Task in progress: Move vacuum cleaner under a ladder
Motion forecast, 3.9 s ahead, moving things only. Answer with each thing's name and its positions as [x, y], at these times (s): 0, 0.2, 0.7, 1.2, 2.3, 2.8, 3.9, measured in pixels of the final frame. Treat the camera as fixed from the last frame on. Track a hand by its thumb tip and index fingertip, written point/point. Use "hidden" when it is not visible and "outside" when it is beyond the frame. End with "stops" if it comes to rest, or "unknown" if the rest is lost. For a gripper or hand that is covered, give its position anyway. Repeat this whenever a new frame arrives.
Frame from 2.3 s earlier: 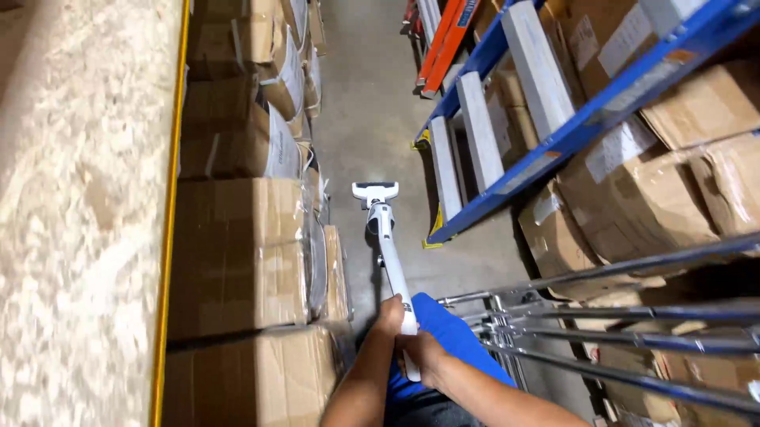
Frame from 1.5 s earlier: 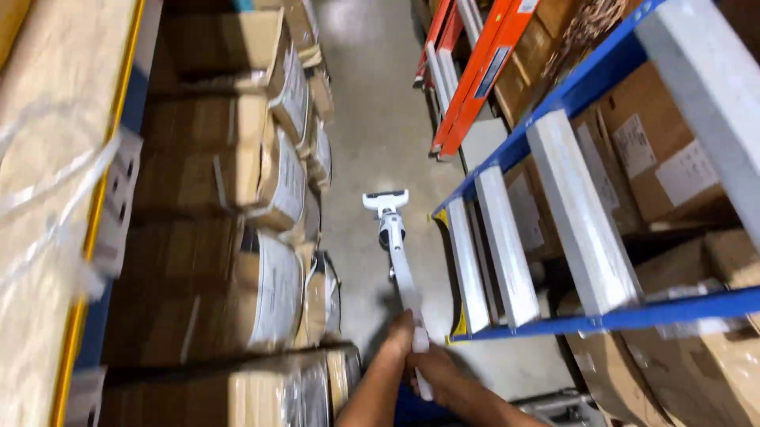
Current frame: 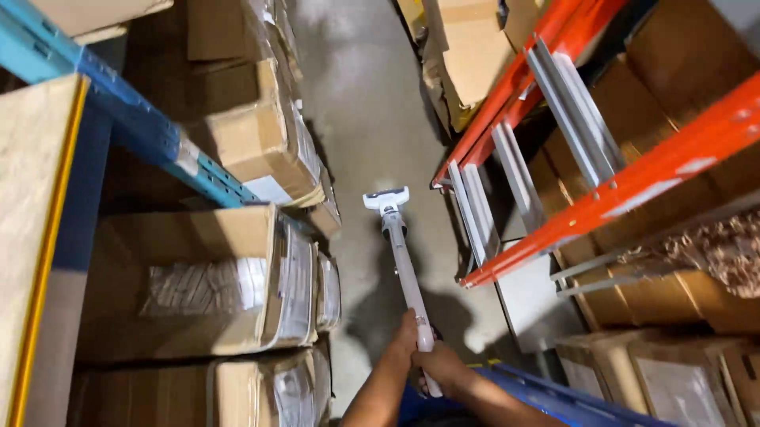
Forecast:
white stick vacuum cleaner: [403, 263] [397, 226] [381, 156] [362, 89] outside outside outside
left hand: [411, 310]/[427, 322] [410, 280]/[424, 288] [395, 198]/[407, 210] [371, 137]/[379, 144] [353, 7]/[361, 16] outside outside
right hand: [413, 359]/[415, 357] [411, 316]/[411, 309] [390, 214]/[392, 215] [359, 129]/[364, 128] outside outside outside

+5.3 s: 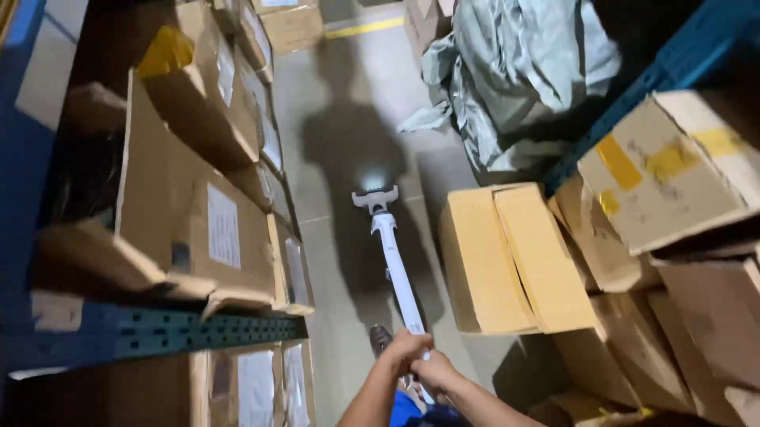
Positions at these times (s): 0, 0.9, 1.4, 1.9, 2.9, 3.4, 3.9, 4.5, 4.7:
white stick vacuum cleaner: [394, 263] [376, 115] [362, 62] [357, 3] outside outside outside outside outside
left hand: [430, 345]/[428, 342] [401, 163]/[400, 167] [388, 104]/[386, 106] [377, 35]/[375, 38] outside outside outside outside outside
right hand: [414, 370]/[414, 368] [385, 176]/[383, 175] [374, 113]/[371, 113] [365, 50]/[365, 49] outside outside outside outside outside

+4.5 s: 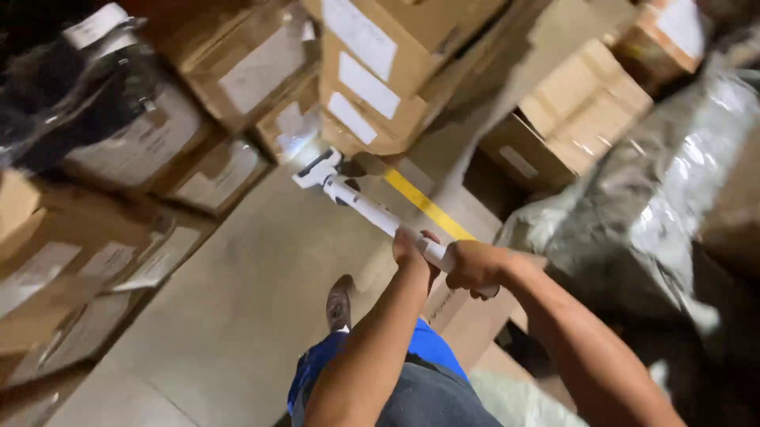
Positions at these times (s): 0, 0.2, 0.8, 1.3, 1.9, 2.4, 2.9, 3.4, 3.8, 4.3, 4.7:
white stick vacuum cleaner: [374, 213] [378, 195] [414, 177] [405, 120] [455, 119] [484, 120] [505, 114] [545, 143] [559, 162] [531, 197] [511, 231]
left hand: [412, 229]/[416, 228] [406, 212]/[424, 216] [422, 202]/[436, 211] [432, 144]/[441, 150] [466, 136]/[485, 124] [488, 121]/[501, 107] [512, 109]/[518, 91] [544, 131]/[556, 107] [555, 145]/[556, 130] [528, 183]/[520, 172] [508, 210]/[501, 196]
right hand: [450, 285]/[455, 283] [457, 261]/[462, 256] [489, 226]/[497, 231] [498, 161]/[507, 145] [566, 110]/[563, 100] [585, 79]/[577, 78] [607, 37]/[590, 39] [632, 50]/[617, 54] [640, 78]/[615, 98] [597, 126]/[591, 133] [574, 162]/[566, 172]

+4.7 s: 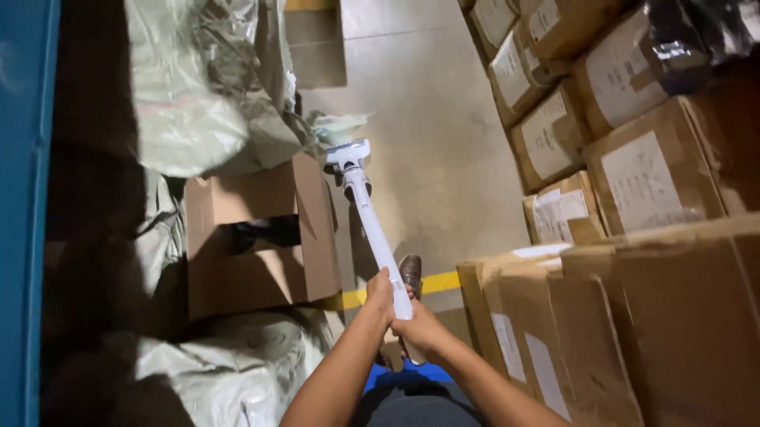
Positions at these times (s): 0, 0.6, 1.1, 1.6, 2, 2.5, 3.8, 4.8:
white stick vacuum cleaner: [375, 235] [370, 144] [337, 56] outside outside outside [379, 120] [386, 271]
left hand: [385, 270]/[400, 279] [394, 179]/[389, 194] [364, 117]/[360, 119] [331, 42]/[328, 49] [328, 6]/[323, 10] [351, 16]/[344, 14] [403, 182]/[397, 182] [418, 346]/[411, 341]
right hand: [398, 328]/[393, 317] [378, 213]/[383, 207] [348, 123]/[348, 124] [313, 46]/[315, 45] outside [331, 13]/[329, 16] [390, 202]/[389, 202] [400, 379]/[399, 375]

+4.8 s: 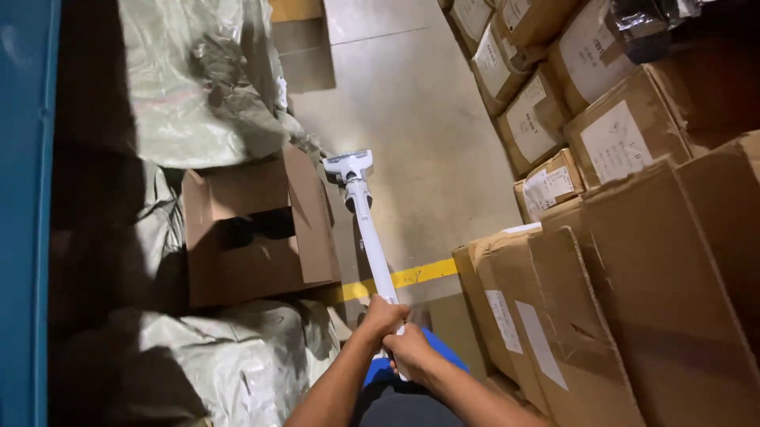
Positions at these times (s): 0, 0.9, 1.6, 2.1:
white stick vacuum cleaner: [372, 243] [397, 282] [442, 313] [462, 308]
left hand: [406, 313]/[399, 308] [433, 356]/[412, 344] [478, 402]/[456, 385] [486, 405]/[464, 382]
right hand: [389, 343]/[388, 340] [417, 398]/[420, 393] outside outside

